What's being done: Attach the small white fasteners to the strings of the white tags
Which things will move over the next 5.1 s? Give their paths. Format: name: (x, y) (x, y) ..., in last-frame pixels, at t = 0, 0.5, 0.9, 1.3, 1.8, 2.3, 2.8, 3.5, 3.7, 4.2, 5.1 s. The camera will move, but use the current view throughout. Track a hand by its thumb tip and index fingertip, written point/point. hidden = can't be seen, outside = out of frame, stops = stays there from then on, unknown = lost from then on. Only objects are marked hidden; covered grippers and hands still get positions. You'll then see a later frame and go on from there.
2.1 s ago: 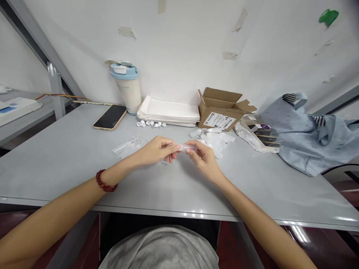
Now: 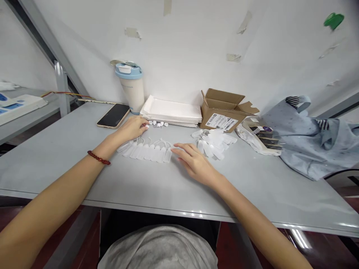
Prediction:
white string tag: (168, 155) (168, 156) (172, 155) (176, 154) (180, 155) (181, 149) (181, 150) (182, 149) (183, 149) stops
small white fastener: (147, 126) (150, 128) (153, 128) (163, 134) (164, 136) (173, 142) (176, 144) (177, 147) (179, 147) (181, 144) (182, 146)
left hand: (147, 127)/(150, 126) (150, 129)/(152, 129) (154, 129)/(156, 128) (164, 135)/(167, 132) (166, 138)/(167, 135) (174, 143)/(174, 145) (177, 144)/(176, 149) (179, 147)/(178, 150) (180, 149)/(180, 147) (182, 149)/(182, 144) (184, 147)/(182, 151)
right hand: (179, 159)/(170, 152) (174, 163)/(167, 160) (174, 161)/(170, 162) (174, 162)/(175, 163) (178, 157)/(186, 161) (181, 152)/(186, 155) (181, 153)/(185, 150) (183, 154)/(185, 149) (186, 150)/(187, 149) (188, 146)/(187, 147) (190, 145)/(187, 151)

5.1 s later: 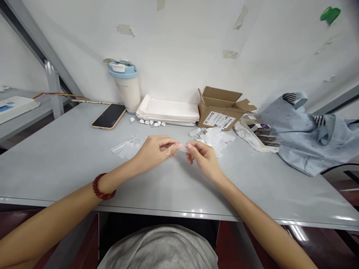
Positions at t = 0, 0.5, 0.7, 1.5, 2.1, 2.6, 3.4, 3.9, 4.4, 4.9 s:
white string tag: (183, 147) (185, 149) (185, 151) (183, 151) (184, 155) (195, 140) hidden hidden hidden hidden
small white fastener: (179, 146) (178, 148) hidden hidden (179, 152) (189, 137) hidden hidden hidden hidden
white string tag: (158, 157) (158, 157) (158, 157) (158, 157) (158, 157) (158, 157) (158, 157) (158, 157) (159, 156) (167, 155)
small white fastener: (132, 120) (132, 120) (132, 120) (132, 120) (132, 120) (132, 120) (128, 122) (133, 126) (139, 122) (153, 130)
left hand: (181, 147)/(180, 150) (182, 147)/(174, 160) (181, 151)/(172, 162) (180, 145)/(173, 159) (181, 154)/(171, 164) (163, 136)/(164, 137) (125, 128)/(132, 124) (135, 126)/(136, 128) (142, 125)/(143, 123) (158, 131)/(160, 127)
right hand: (187, 145)/(185, 151) (187, 151)/(183, 148) (188, 147)/(187, 157) (182, 157)/(181, 150) (185, 152)/(185, 162) (195, 141)/(191, 140) (196, 143)/(190, 136) (169, 170)/(157, 158) (168, 167)/(161, 163) (170, 162)/(168, 165)

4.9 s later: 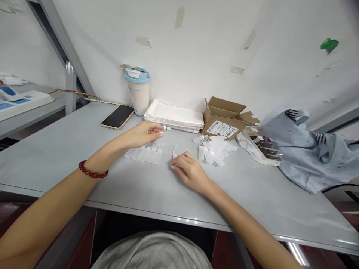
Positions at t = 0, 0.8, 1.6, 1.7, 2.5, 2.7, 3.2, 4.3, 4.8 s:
white string tag: (174, 158) (184, 158) (184, 158) (184, 158) (187, 157) (187, 157) (185, 158) (188, 154) (188, 153)
small white fastener: (162, 134) (168, 143) (181, 148) (181, 149) (183, 152) (183, 151) (184, 155) (184, 152) (186, 151)
left hand: (165, 135)/(166, 131) (171, 146)/(170, 146) (181, 151)/(180, 147) (182, 152)/(180, 150) (182, 156)/(179, 150) (184, 154)/(181, 150) (184, 156)/(182, 158) (184, 150)/(179, 163) (185, 154)/(179, 158)
right hand: (174, 166)/(171, 169) (183, 161)/(188, 162) (185, 153)/(181, 163) (184, 153)/(181, 162) (188, 152)/(185, 165) (187, 152)/(184, 164) (187, 152)/(185, 163) (192, 157)/(186, 152) (194, 150)/(191, 158)

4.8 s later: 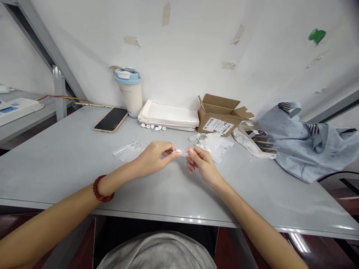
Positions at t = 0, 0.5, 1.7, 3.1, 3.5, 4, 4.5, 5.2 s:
white string tag: (184, 152) (185, 152) (204, 144) hidden hidden hidden hidden hidden
small white fastener: (178, 151) (178, 153) (199, 137) hidden hidden hidden hidden hidden
white string tag: (153, 159) (153, 159) (153, 159) (154, 156) (160, 158) (172, 157) (175, 155) (176, 153)
small white fastener: hidden (143, 125) hidden hidden hidden (161, 135) (166, 151) (169, 150)
left hand: (180, 153)/(175, 158) (180, 150)/(175, 163) (154, 131)/(156, 132) (155, 134)/(163, 131) (157, 134)/(163, 130) (162, 136)/(163, 136) (169, 151)/(169, 152) (173, 148)/(171, 152)
right hand: (189, 149)/(187, 157) (188, 153)/(184, 149) (201, 142)/(201, 136) (157, 182)/(150, 163) (160, 172)/(156, 163) (170, 161)/(174, 160) (174, 158)/(179, 160) (176, 158)/(175, 154)

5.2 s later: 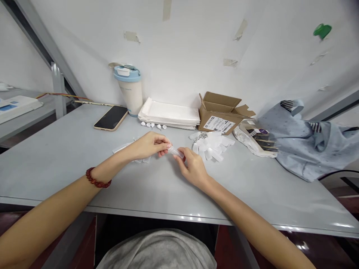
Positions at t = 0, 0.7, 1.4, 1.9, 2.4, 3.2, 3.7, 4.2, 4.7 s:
white string tag: (176, 152) (177, 150) (178, 151) (178, 151) (179, 150) (182, 150) (183, 151) (181, 153) (190, 148)
small white fastener: (169, 148) (171, 147) (172, 148) (173, 151) (174, 150) (177, 149) (177, 150) (181, 146) (184, 143)
left hand: (174, 146)/(171, 151) (174, 150)/(173, 151) (178, 153)/(175, 152) (179, 152)/(174, 155) (178, 149)/(171, 158) (178, 148)/(170, 159) (178, 152)/(173, 157) (180, 149)/(170, 161) (138, 126)/(144, 122)
right hand: (176, 156)/(175, 153) (180, 151)/(176, 151) (183, 149)/(177, 150) (183, 150)/(178, 151) (185, 150)/(179, 150) (185, 150)/(179, 150) (186, 144)/(189, 157) (180, 151)/(178, 161) (188, 147)/(188, 146)

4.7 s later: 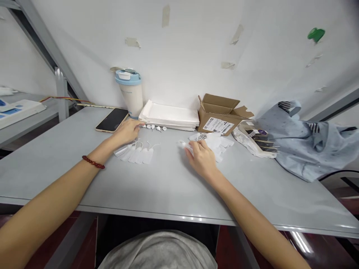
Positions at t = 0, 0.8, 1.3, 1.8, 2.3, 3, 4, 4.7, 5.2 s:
white string tag: (149, 156) (149, 156) (149, 156) (148, 157) (163, 149) (175, 151) (176, 148) (174, 148) (176, 147)
small white fastener: (140, 126) (137, 129) (150, 128) (152, 129) (153, 130) (168, 140) (169, 142) stops
left hand: (139, 127)/(144, 124) (138, 131)/(141, 130) (154, 130)/(153, 127) (156, 132)/(155, 128) (160, 132)/(158, 129) (170, 142)/(168, 138) (171, 144)/(168, 141) (171, 145)/(168, 143) (173, 142)/(171, 150)
right hand: (187, 148)/(187, 147) (192, 154)/(187, 153) (173, 158)/(175, 160) (148, 155)/(155, 163) (162, 149)/(166, 153) (172, 152)/(176, 150) (175, 148)/(178, 150) (171, 150)/(173, 152) (174, 147)/(173, 148)

